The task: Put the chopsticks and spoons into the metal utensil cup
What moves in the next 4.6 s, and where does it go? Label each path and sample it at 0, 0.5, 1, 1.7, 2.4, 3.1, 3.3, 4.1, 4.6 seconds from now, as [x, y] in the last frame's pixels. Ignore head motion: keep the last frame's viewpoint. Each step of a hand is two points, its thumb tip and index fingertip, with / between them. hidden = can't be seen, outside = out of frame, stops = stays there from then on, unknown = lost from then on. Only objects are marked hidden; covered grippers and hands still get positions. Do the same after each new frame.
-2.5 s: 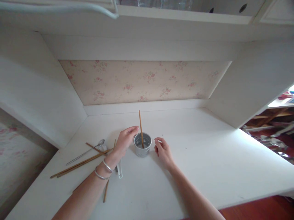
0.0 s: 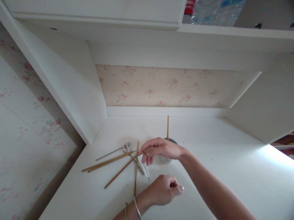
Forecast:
wooden chopstick: [145, 151] [180, 123] [172, 131] [170, 134] stops
wooden chopstick: [126, 166] [126, 166] [126, 166] [126, 166] [126, 166] [127, 165] [127, 163] [153, 124] [165, 127]
left hand: [183, 189]/[179, 194] [184, 187]/[179, 193] [183, 185]/[178, 191] [183, 185]/[178, 191] [185, 185]/[180, 192] [130, 167]/[128, 166] [129, 166]/[127, 168] [166, 129]/[161, 130] [173, 133]/[171, 134]
right hand: [147, 153]/[141, 156] [182, 118]/[178, 115] [173, 125]/[170, 123] [170, 130]/[167, 129] [182, 140]/[176, 139] [186, 143]/[180, 143] stops

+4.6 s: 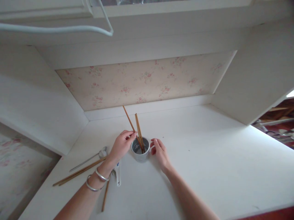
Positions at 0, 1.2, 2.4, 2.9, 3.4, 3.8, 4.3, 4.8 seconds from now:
wooden chopstick: [132, 127] [140, 133] stops
wooden chopstick: [107, 185] [107, 185] [104, 172] [102, 179] [119, 133] [145, 120] [140, 131] [142, 132]
left hand: [136, 133]/[138, 134] [133, 138]/[134, 137] [142, 172]/[143, 168] [152, 200]/[143, 202] [152, 197]/[145, 201] [152, 194]/[146, 198] [152, 190]/[146, 194] [153, 189]/[145, 193]
right hand: [155, 140]/[150, 141] [154, 139]/[150, 141] [98, 187]/[100, 185] [99, 183]/[101, 181] [114, 145]/[122, 128] [141, 126]/[143, 125] [140, 135]/[139, 137] [140, 138]/[141, 138]

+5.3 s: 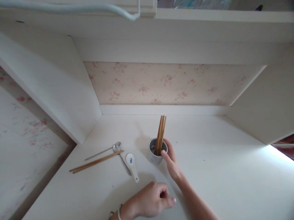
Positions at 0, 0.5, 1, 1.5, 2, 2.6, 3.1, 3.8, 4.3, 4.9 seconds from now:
metal utensil cup: [157, 152] [158, 151] [158, 151] [158, 151] [158, 151] [158, 150] [158, 151] [158, 153] [160, 157] [162, 160]
wooden chopstick: [96, 161] [97, 160] [101, 160] [116, 130] [153, 127] [157, 131] [158, 134] [158, 140] stops
left hand: [175, 202]/[165, 205] [108, 161]/[110, 160] [107, 159]/[108, 160] [121, 131]/[119, 129] [159, 121]/[157, 120] [161, 128]/[158, 128] [160, 135]/[158, 133] [165, 164]/[158, 143] unknown
right hand: [163, 150]/[163, 140] [162, 150]/[162, 140] [163, 150]/[162, 140] [164, 149]/[162, 140] [164, 149]/[162, 140] [164, 149]/[162, 139] [164, 149]/[162, 139] [165, 151]/[162, 141] [105, 163]/[107, 165] [106, 162]/[105, 162]

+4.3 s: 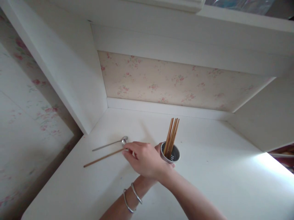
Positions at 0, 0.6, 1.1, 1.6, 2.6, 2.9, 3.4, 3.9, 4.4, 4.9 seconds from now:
wooden chopstick: [107, 156] [107, 155] [165, 126] [179, 131] [173, 138] stops
metal spoon: [131, 155] [131, 155] [131, 155] [131, 155] [131, 155] [131, 155] [132, 156] [130, 150] [163, 138] [163, 143]
right hand: [122, 154]/[121, 156] [116, 153]/[115, 153] [168, 122]/[166, 114] [182, 126]/[177, 126] [174, 157]/[173, 139] [168, 163]/[169, 143] [168, 164]/[170, 144] [169, 165]/[170, 145] stops

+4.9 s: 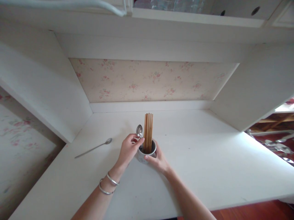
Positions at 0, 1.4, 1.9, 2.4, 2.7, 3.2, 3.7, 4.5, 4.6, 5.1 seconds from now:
long-handled metal spoon: [95, 149] [91, 149] [93, 154] [101, 135] [154, 128] [154, 138] stops
left hand: [144, 138]/[141, 137] [146, 152]/[144, 142] [146, 152]/[144, 142] [146, 154]/[145, 145] [147, 153]/[145, 140] [148, 152]/[146, 140] [149, 151]/[146, 139] [124, 150]/[121, 155] [124, 151]/[120, 157] [121, 147]/[119, 154]
right hand: [145, 157]/[148, 138] [95, 149]/[94, 158] [97, 149]/[99, 146] [99, 129]/[101, 134] [156, 123]/[156, 124] [152, 135]/[153, 141] [150, 138]/[153, 134] [149, 151]/[148, 136] stops

